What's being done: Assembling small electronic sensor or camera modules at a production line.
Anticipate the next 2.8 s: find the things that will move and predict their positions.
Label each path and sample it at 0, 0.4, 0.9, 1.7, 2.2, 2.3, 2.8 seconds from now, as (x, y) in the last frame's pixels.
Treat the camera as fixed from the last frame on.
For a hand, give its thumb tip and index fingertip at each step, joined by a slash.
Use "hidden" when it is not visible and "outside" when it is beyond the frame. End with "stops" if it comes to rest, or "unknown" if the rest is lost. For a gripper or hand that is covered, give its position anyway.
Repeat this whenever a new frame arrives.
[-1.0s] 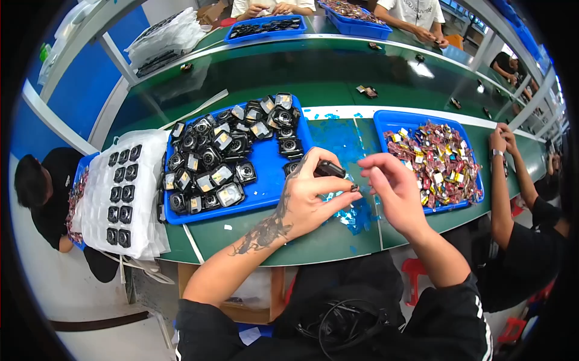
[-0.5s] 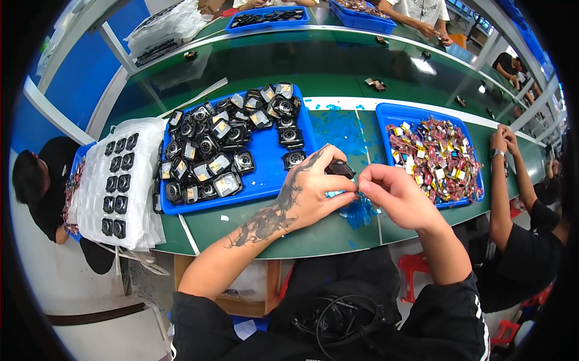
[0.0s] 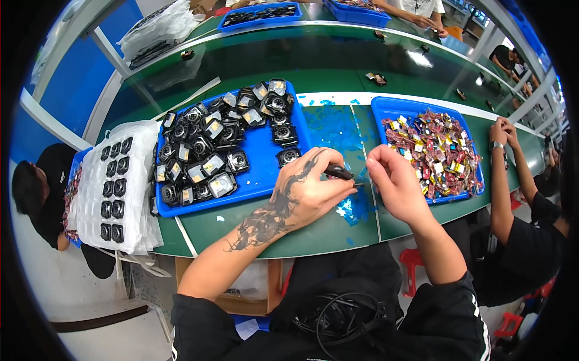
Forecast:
black camera housing: (338, 171) (326, 153) (326, 152) (341, 151) (345, 148) stops
small red circuit board with wired component: (356, 185) (348, 174) (333, 167) (340, 179) (341, 183) stops
left hand: (348, 191)/(348, 182) (347, 180)/(345, 167) (325, 155)/(324, 129) (334, 158)/(343, 137) (339, 164)/(348, 142) stops
right hand: (364, 167)/(366, 168) (357, 172)/(354, 165) (348, 163)/(347, 155) (351, 163)/(350, 151) (348, 161)/(349, 154) stops

